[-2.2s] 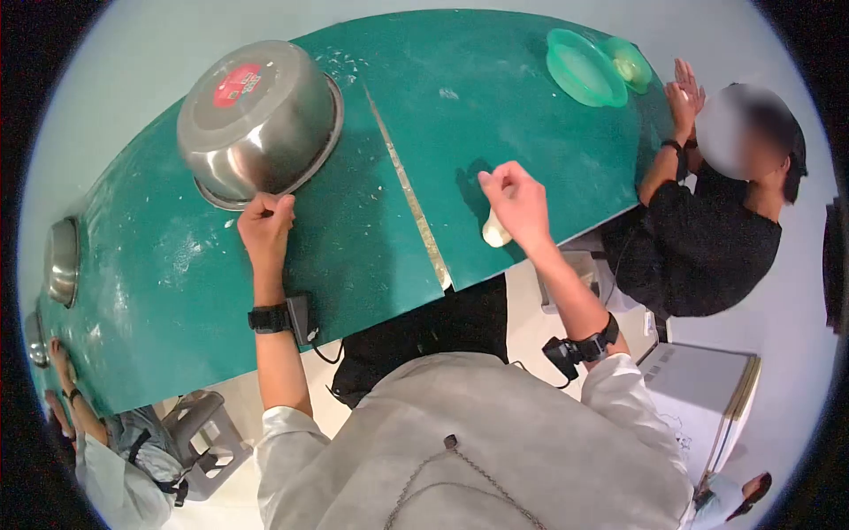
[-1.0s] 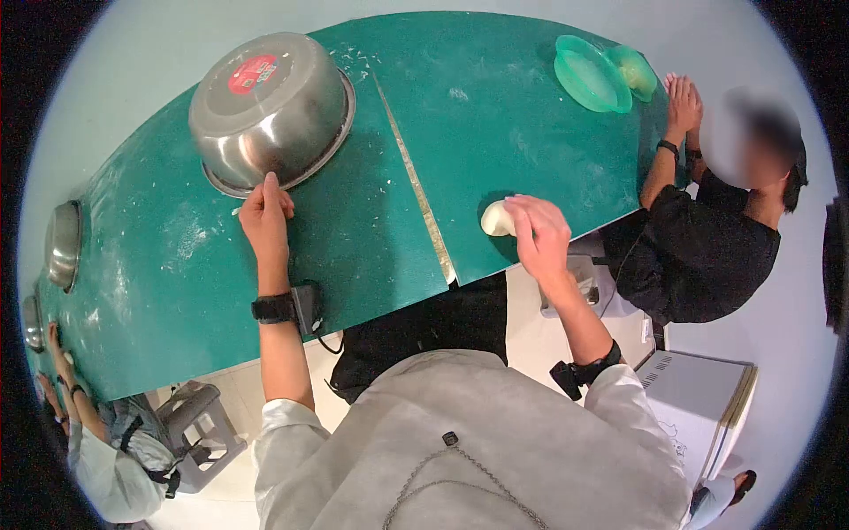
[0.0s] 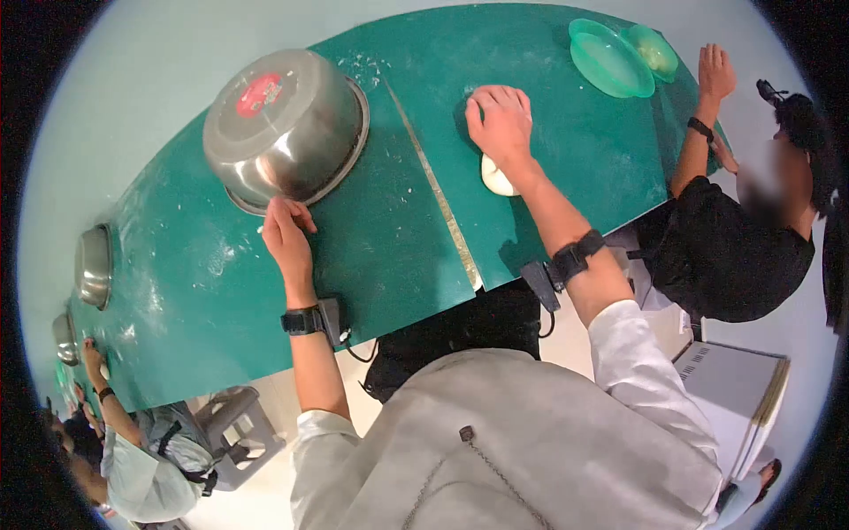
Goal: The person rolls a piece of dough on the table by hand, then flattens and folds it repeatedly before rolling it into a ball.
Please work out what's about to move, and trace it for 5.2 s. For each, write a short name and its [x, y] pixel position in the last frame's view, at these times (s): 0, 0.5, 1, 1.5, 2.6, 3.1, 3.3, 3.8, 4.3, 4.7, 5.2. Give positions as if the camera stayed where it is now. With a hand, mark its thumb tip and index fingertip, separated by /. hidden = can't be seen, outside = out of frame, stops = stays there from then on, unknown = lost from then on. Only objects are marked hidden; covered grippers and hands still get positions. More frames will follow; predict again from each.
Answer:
white dough piece: [500, 174] [504, 205] [508, 205] [500, 189] [509, 170] [510, 177] [523, 197] [527, 218] [498, 160] [498, 160] [491, 156]
left hand: [274, 197]/[297, 214] [258, 213]/[288, 224] [265, 206]/[295, 217] [262, 215]/[293, 230] [266, 208]/[293, 224] [273, 199]/[300, 218] [273, 202]/[299, 220] [275, 197]/[301, 213] [269, 200]/[296, 217] [280, 199]/[304, 217] [275, 204]/[301, 221]
right hand: [470, 104]/[474, 99] [484, 208]/[492, 178] [499, 157]/[497, 148] [490, 157]/[491, 160] [474, 124]/[488, 139] [512, 142]/[503, 142] [531, 185]/[528, 186] [486, 161]/[495, 162] [433, 62]/[443, 67] [467, 92]/[473, 95] [490, 182]/[496, 154]

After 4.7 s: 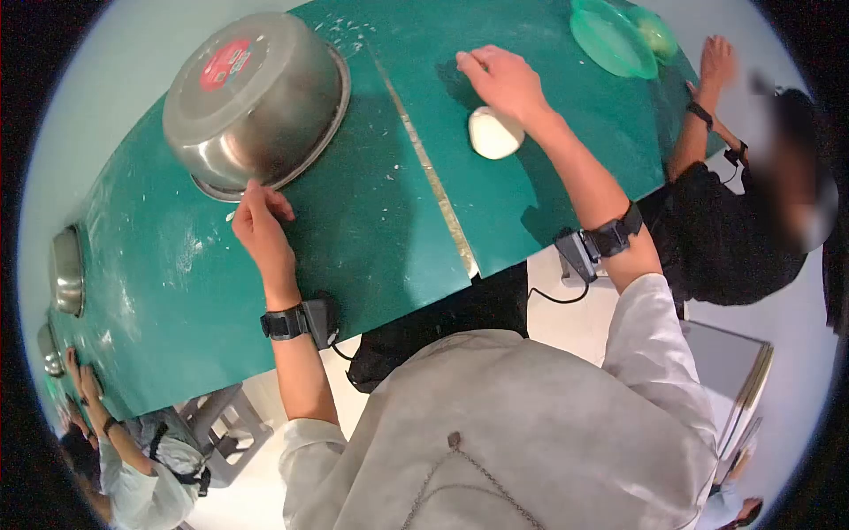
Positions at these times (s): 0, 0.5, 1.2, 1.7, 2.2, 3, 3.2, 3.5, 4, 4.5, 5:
white dough piece: [495, 132] [484, 129] [506, 166] [490, 124] [492, 129] [507, 190] [491, 180] [505, 151] [493, 146] [485, 182] [468, 137]
left hand: [249, 183]/[277, 202] [242, 189]/[273, 206] [247, 187]/[276, 205] [246, 183]/[275, 203] [249, 184]/[278, 203] [261, 182]/[287, 202] [265, 182]/[289, 203] [264, 181]/[289, 202] [266, 180]/[291, 202] [269, 182]/[293, 203] [272, 176]/[295, 199]
right hand: [465, 58]/[469, 62] [488, 158]/[497, 128] [495, 182]/[506, 138] [459, 53]/[482, 38] [491, 67]/[492, 61] [512, 168]/[507, 174] [480, 138]/[493, 112] [480, 102]/[486, 78] [491, 90]/[493, 81] [484, 206]/[486, 165] [440, 122]/[460, 79]

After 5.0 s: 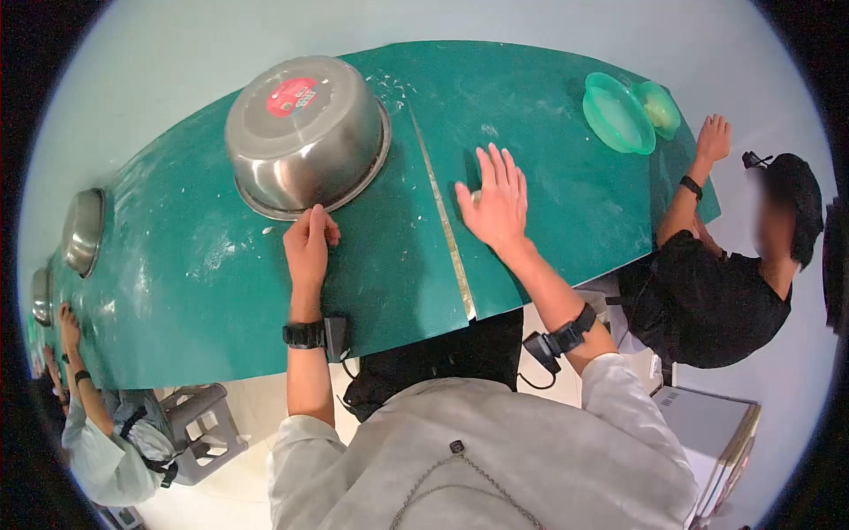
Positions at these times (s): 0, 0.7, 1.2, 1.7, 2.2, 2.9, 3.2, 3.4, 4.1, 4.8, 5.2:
white dough piece: [482, 200] [479, 206] [501, 229] [491, 185] [496, 216] [531, 231] [494, 194] [503, 187] [528, 215] [525, 205] [518, 169]
left hand: [318, 205]/[332, 229] [304, 212]/[321, 232] [301, 210]/[321, 231] [310, 203]/[328, 224] [300, 205]/[319, 225] [308, 205]/[326, 228] [309, 205]/[327, 229] [311, 203]/[328, 228] stops
right hand: [462, 185]/[483, 151] [467, 214]/[461, 188] [484, 229]/[493, 213] [473, 132]/[486, 109] [488, 173]/[487, 154] [517, 246]/[536, 214] [483, 188]/[484, 178] [490, 145]/[488, 133] [518, 205]/[529, 202] [509, 199]/[522, 201] [517, 138]/[521, 148]

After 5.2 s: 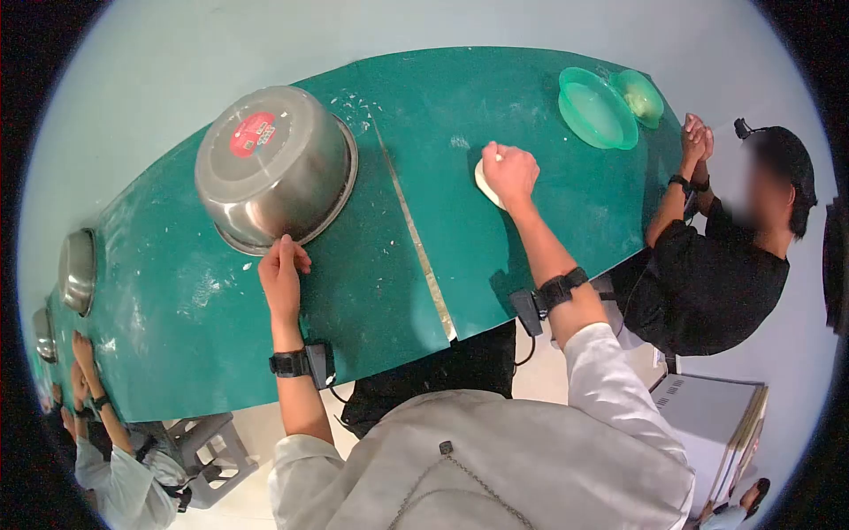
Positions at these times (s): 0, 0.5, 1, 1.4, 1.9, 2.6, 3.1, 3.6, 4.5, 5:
white dough piece: [491, 180] [489, 207] [473, 227] [468, 189] [477, 221] [451, 196] [456, 216] [469, 255] [459, 246] hidden
right hand: [487, 149]/[492, 158] [482, 207]/[483, 191] [457, 224]/[468, 229] [470, 133]/[469, 151] [496, 212]/[490, 198] [443, 151]/[451, 152] [447, 219]/[455, 198] [467, 227]/[475, 233] [454, 226]/[459, 220] [430, 214]/[445, 216]

